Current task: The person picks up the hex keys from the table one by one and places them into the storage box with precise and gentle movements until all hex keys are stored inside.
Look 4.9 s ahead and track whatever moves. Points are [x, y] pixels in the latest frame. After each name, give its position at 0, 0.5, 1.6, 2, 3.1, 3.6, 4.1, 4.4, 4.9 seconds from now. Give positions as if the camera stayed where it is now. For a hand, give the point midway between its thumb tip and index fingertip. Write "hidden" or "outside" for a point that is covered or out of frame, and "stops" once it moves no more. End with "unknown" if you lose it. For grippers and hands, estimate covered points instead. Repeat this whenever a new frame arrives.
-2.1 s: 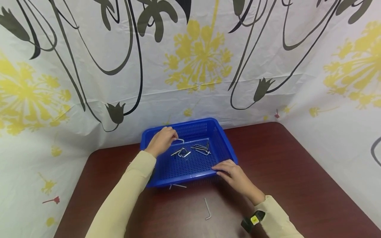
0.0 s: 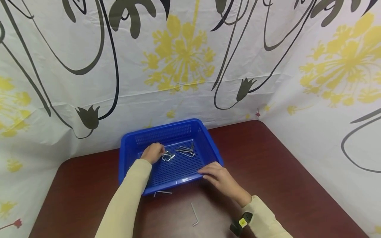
left hand: [167, 154] [167, 155] [167, 155] [168, 155] [164, 151] [157, 154] [151, 163] [152, 169] [154, 181]
right hand: [204, 175] [204, 174] [204, 175] [204, 175] [205, 175] [204, 179] [201, 190] [200, 197] [197, 204]

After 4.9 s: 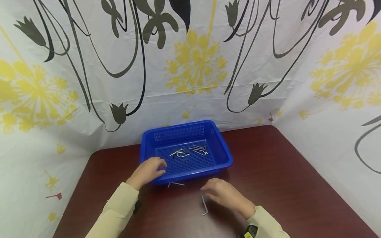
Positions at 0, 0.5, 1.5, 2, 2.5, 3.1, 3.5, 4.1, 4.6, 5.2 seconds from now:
silver hex key: [205, 206] [205, 205] [205, 201] [204, 201] [207, 192] [211, 174] [211, 165] [210, 153] [207, 146] [204, 140]
right hand: [207, 192] [205, 197] [208, 202] [209, 202] [212, 192] [216, 175] [216, 166] [215, 154] [212, 146] [209, 141]

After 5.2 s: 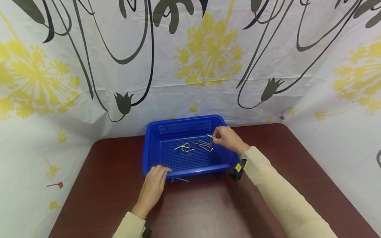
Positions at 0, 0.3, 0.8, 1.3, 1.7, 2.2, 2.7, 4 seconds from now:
silver hex key: [212, 137] [210, 134] [208, 134] [207, 134] [205, 136] [204, 141] [204, 142] hidden
right hand: [218, 139] [216, 136] [214, 136] [213, 136] [212, 138] [212, 141] [211, 142] [215, 137]

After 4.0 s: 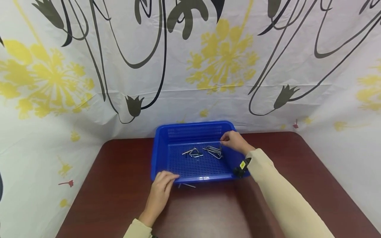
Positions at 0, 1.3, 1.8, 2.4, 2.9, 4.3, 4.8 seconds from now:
silver hex key: [187, 185] [187, 185] [189, 185] [188, 191] [188, 198] [189, 191] [187, 170]
left hand: [181, 177] [185, 193] [186, 192] [185, 197] [184, 198] [185, 188] [184, 168]
right hand: [224, 143] [234, 154] [234, 166] [233, 176] stops

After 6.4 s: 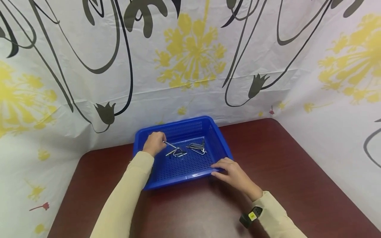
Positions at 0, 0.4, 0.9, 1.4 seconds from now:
silver hex key: [170, 145] [173, 150] stops
left hand: [168, 143] [172, 149] [173, 153] [173, 154]

